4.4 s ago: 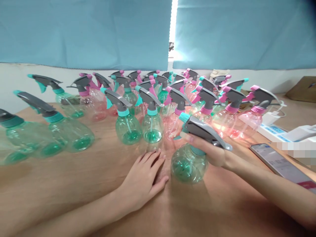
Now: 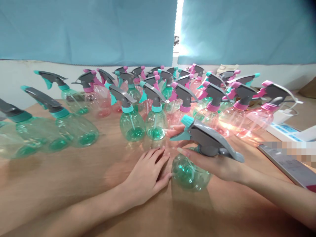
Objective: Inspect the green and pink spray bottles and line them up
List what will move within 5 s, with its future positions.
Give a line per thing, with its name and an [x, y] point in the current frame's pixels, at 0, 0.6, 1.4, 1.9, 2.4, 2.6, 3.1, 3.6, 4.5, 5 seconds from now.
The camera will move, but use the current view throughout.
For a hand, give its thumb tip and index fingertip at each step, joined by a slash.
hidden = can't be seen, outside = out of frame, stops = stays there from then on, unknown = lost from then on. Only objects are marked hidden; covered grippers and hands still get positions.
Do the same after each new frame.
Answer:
right hand: [181, 151]/[173, 141] [181, 150]/[180, 152] [188, 155]/[179, 154] [190, 155]/[186, 160] [184, 149]/[166, 131] [184, 149]/[168, 143] [185, 149]/[171, 140] [181, 150]/[170, 139] [180, 147]/[182, 152] [182, 150]/[172, 144]

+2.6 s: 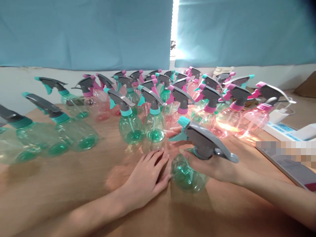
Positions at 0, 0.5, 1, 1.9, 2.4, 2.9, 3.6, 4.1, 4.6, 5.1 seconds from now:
green spray bottle with grey and teal trigger: [193, 163] [193, 163] [193, 163] [194, 163] [193, 162] [192, 162] [191, 161] [191, 162] [192, 161] [148, 178]
left hand: [168, 175]/[171, 157] [168, 176]/[170, 158] [168, 176]/[170, 159] [169, 175]/[172, 158] [169, 176]/[172, 159] [169, 175]/[173, 158] [168, 174]/[171, 161] [167, 174]/[170, 161] [166, 172]/[172, 157] [154, 194]/[150, 163]
right hand: [182, 150]/[166, 145] [183, 151]/[169, 143] [179, 152]/[168, 141] [178, 149]/[179, 154] [180, 152]/[170, 146] [178, 153]/[177, 152] [177, 159]/[170, 162] [180, 152]/[171, 153] [178, 151]/[169, 148] [122, 179]/[125, 142]

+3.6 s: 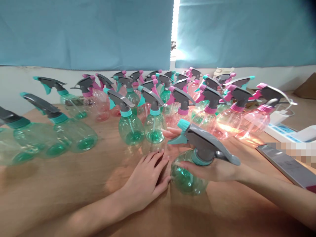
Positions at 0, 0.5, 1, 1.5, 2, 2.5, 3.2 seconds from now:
green spray bottle with grey and teal trigger: [193, 164] [192, 164] [193, 163] [148, 181] [86, 172] [94, 136] [83, 139]
green spray bottle with grey and teal trigger: [130, 124] [130, 124] [130, 124] [130, 124] [130, 124] [129, 128] [131, 136]
left hand: [168, 176]/[171, 162] [167, 176]/[170, 163] [166, 174]/[172, 159] [154, 197]/[150, 165] [96, 179]/[87, 156] [101, 142]/[90, 130] [98, 157]/[93, 136]
right hand: [178, 161]/[171, 165] [181, 154]/[171, 155] [179, 153]/[169, 150] [121, 182]/[124, 144] [88, 184]/[77, 146] [105, 110]/[113, 94] [112, 114]/[111, 103]

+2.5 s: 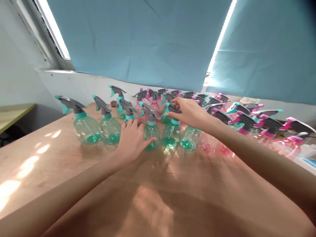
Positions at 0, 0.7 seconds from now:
green spray bottle with grey and teal trigger: [172, 130] [174, 137]
left hand: [155, 136]/[147, 126] [163, 145]/[159, 130]
right hand: [167, 114]/[171, 104] [173, 117]/[171, 109]

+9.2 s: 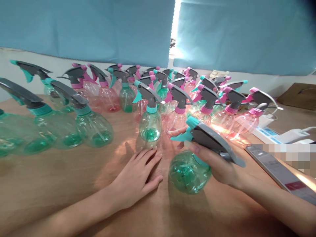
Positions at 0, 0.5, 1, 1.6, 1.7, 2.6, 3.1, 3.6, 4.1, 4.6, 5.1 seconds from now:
green spray bottle with grey and teal trigger: hidden hidden [194, 164] [195, 163] [195, 163] [195, 163] [194, 163] [194, 163] [194, 163] [197, 164] [202, 164]

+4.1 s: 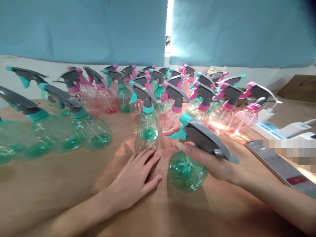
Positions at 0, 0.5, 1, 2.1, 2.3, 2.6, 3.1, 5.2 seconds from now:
green spray bottle with grey and teal trigger: [191, 162] [199, 165] hidden [92, 149] [90, 138] [93, 131] [93, 128] [116, 128]
pale green spray bottle with grey and teal trigger: [148, 121] [148, 121] [148, 121] [148, 121] [148, 121] [148, 121] [148, 121] [205, 182]
left hand: [159, 175]/[162, 155] [159, 173]/[161, 154] [160, 170]/[160, 155] [113, 202]/[122, 187] [111, 203]/[121, 189] [112, 202]/[122, 188] [121, 191]/[131, 177] [217, 222]/[211, 159]
right hand: [176, 146]/[172, 141] [179, 146]/[190, 150] [176, 147]/[176, 137] [110, 149]/[124, 127] [106, 137]/[119, 117] [106, 131]/[120, 113] [107, 134]/[119, 108] [194, 164]/[179, 142]

